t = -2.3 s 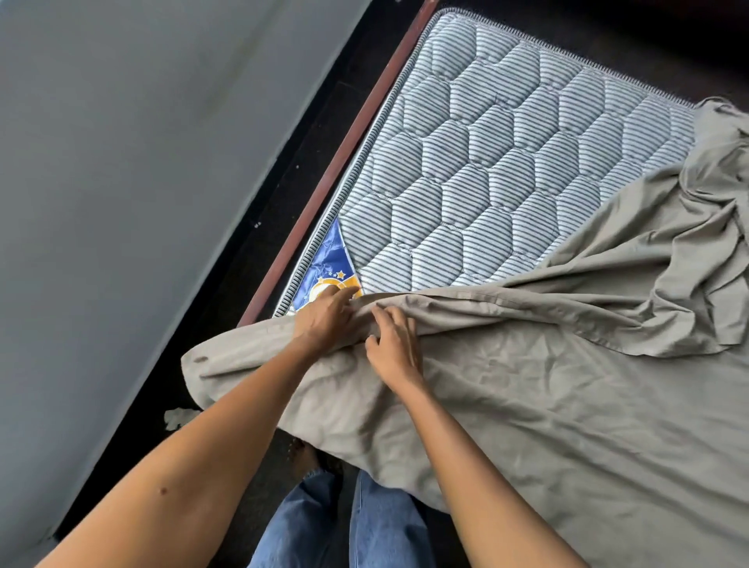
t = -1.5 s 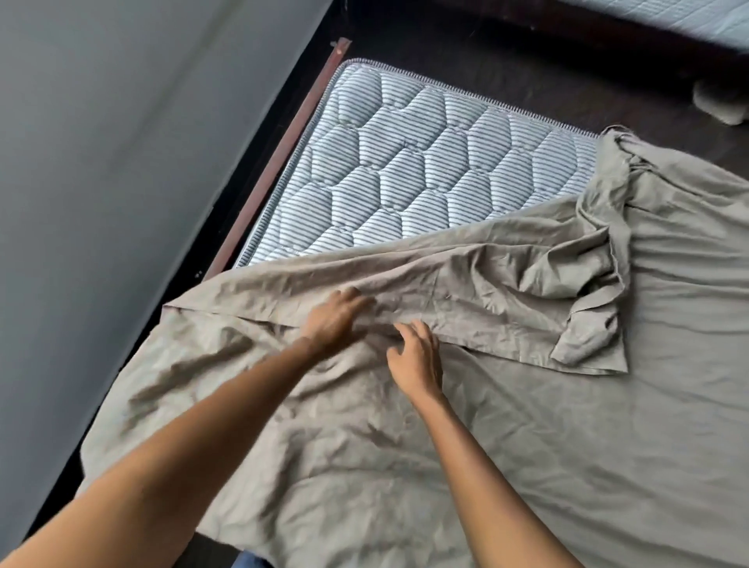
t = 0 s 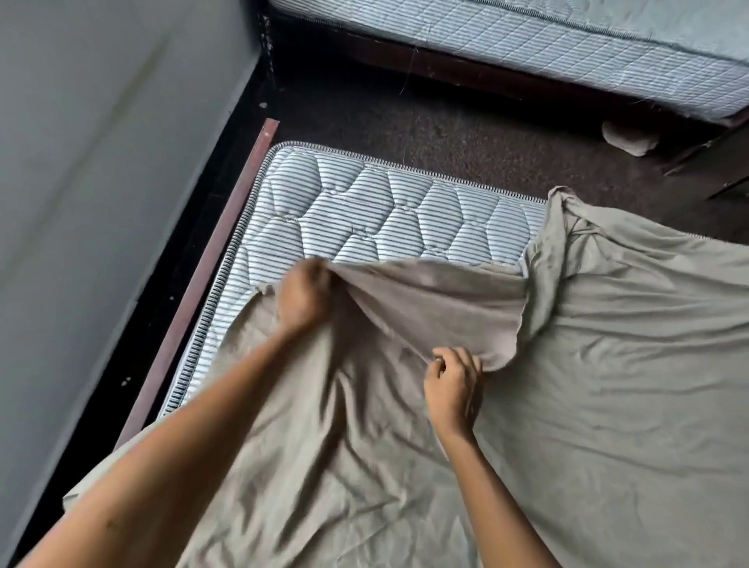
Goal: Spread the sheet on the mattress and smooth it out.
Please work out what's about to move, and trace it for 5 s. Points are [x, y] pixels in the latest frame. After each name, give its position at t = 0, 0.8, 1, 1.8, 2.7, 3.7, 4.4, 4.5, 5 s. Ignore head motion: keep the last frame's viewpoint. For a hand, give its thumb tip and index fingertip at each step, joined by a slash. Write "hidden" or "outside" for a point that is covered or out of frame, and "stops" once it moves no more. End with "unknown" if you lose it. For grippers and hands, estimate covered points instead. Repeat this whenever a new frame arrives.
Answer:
grey-beige bed sheet: [538, 410] [457, 395] [447, 407] [461, 518] [456, 537] [401, 493] [382, 467] [378, 466] [404, 419]
left hand: [322, 268]/[326, 266] [241, 202]/[250, 208] [280, 289]/[282, 265] outside/[217, 541] [105, 535]/[155, 517] [247, 280]/[288, 290] [229, 247]/[248, 252] [223, 258]/[242, 265] [274, 200]/[292, 214]
right hand: [440, 363]/[430, 355] [335, 377]/[349, 323] [310, 378]/[318, 326] outside [90, 552]/[153, 508] [184, 348]/[206, 334] [181, 354]/[212, 340] [183, 341]/[214, 331] [240, 259]/[280, 267]

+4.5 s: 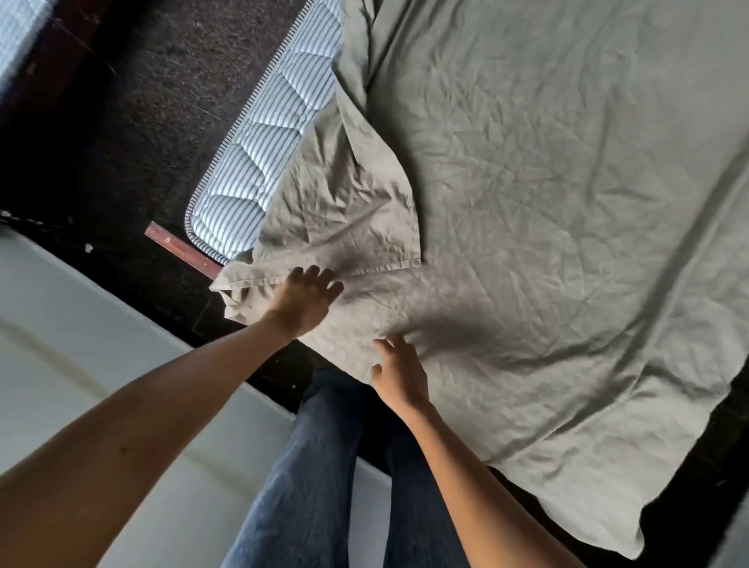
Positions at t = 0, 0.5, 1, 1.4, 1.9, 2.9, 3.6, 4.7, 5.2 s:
grey-beige bed sheet: [538, 234] [520, 200] [481, 173] [454, 191] [417, 179] [465, 186] [493, 207] [545, 216] [557, 219]
left hand: [307, 314]/[318, 300] [258, 251]/[275, 239] [270, 167]/[268, 161] [204, 166]/[193, 163] [110, 163]/[95, 121] [231, 228]/[231, 223] [438, 346]/[438, 339] [601, 459]/[651, 456] [594, 474]/[645, 475]
right hand: [380, 363]/[375, 338] [317, 297]/[333, 266] [250, 217]/[247, 205] [249, 231]/[255, 215] [270, 231]/[276, 218] [289, 264]/[293, 251] [481, 387]/[488, 375] [649, 511]/[648, 508] [648, 525]/[647, 515]

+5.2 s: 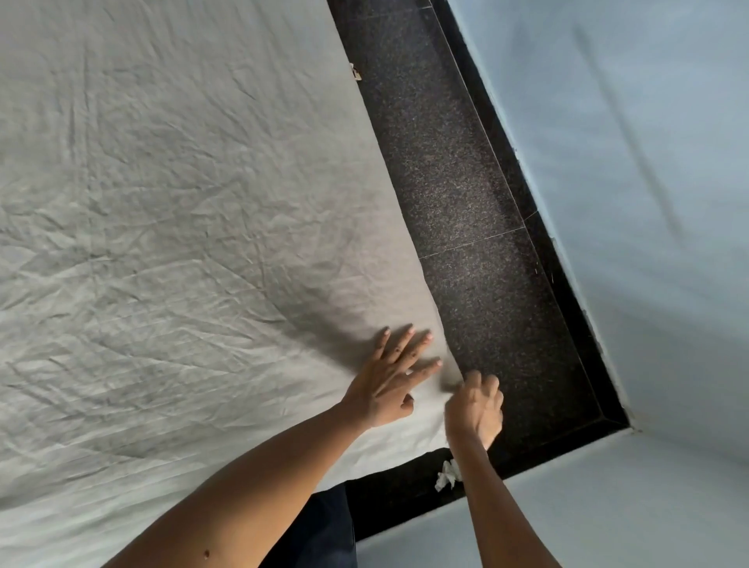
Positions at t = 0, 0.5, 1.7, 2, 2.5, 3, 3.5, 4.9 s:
grey-beige bed sheet: [199, 246] [172, 264] [100, 243] [100, 243] [100, 243] [100, 243] [100, 302] [275, 73]
left hand: [405, 399]/[433, 361] [363, 385]/[377, 345] outside outside outside outside outside outside
right hand: [468, 393]/[467, 384] [390, 358]/[392, 346] [15, 495]/outside outside outside outside outside outside

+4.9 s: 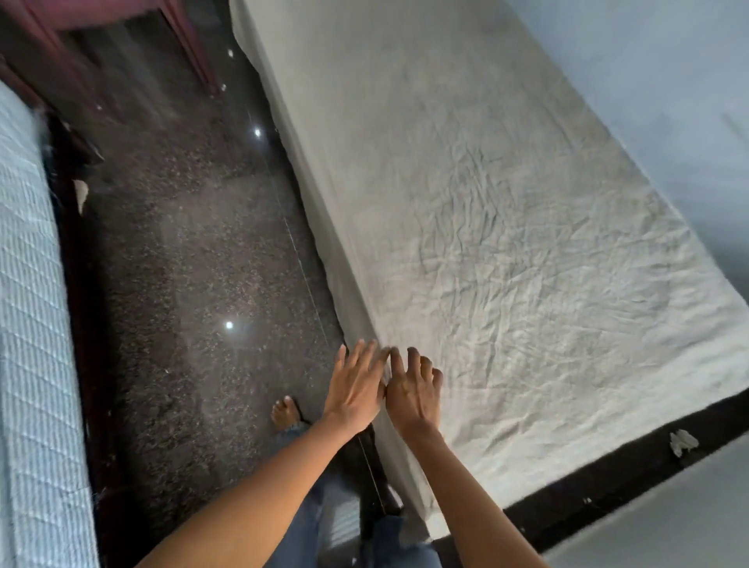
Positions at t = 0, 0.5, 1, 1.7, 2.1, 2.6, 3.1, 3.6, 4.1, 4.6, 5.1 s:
grey-beige bed sheet: [480, 246] [480, 246] [480, 246] [480, 246] [480, 246] [480, 246] [480, 246] [480, 246] outside [271, 5] [270, 2]
left hand: [383, 377]/[386, 340] [259, 188]/[259, 151] [241, 59]/[239, 29] outside outside outside outside outside outside/[235, 0] [241, 18]/[241, 19] [242, 13]/[241, 13]
right hand: [384, 403]/[395, 370] [265, 197]/[276, 162] [248, 66]/[251, 42] outside outside outside outside outside [228, 5]/outside [231, 8]/[238, 0] outside

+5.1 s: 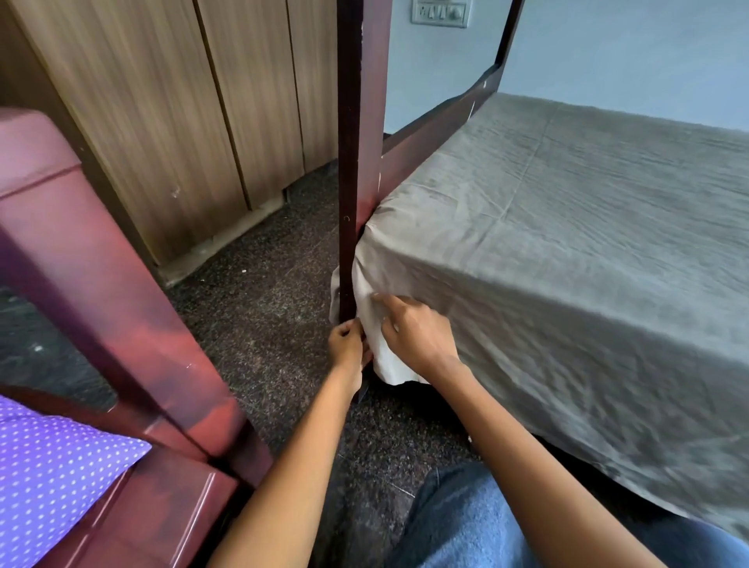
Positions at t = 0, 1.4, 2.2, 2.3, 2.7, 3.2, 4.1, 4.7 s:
grey-beige bed sheet: [562, 269] [595, 280] [606, 277] [605, 281] [591, 281] [605, 286] [630, 244] [576, 273]
left hand: [356, 322]/[365, 325] [328, 332]/[334, 343] [373, 359]/[377, 362] [373, 362]/[365, 376] [398, 345]/[406, 344] [396, 350]/[402, 347] [400, 323]/[412, 333] [397, 331]/[410, 345]
right hand: [389, 313]/[377, 292] [411, 336]/[396, 312] [449, 374]/[434, 357] [449, 372]/[434, 354] [483, 395]/[482, 378] [530, 387]/[502, 385] [549, 384]/[516, 379] [554, 396]/[528, 392]

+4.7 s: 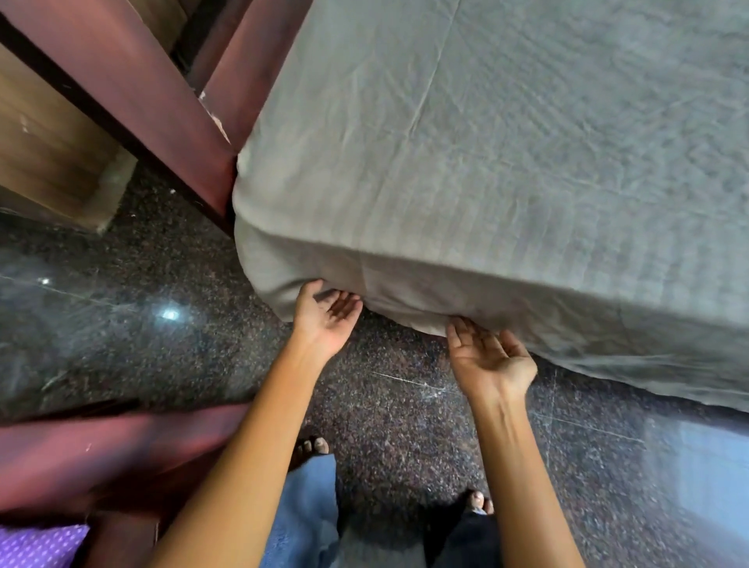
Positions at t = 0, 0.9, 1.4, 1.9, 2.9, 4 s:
grey-beige bed sheet: [515, 187] [480, 184] [489, 195] [454, 185] [431, 118] [392, 129]
left hand: [327, 281]/[347, 286] [339, 273]/[349, 266] [325, 296]/[334, 293] [299, 299]/[304, 278] [293, 286]/[299, 273] [283, 268]/[299, 253]
right hand: [488, 327]/[470, 312] [479, 313]/[484, 309] [465, 320]/[466, 310] [348, 305]/[342, 291] [348, 310]/[348, 303] [337, 291]/[320, 280]

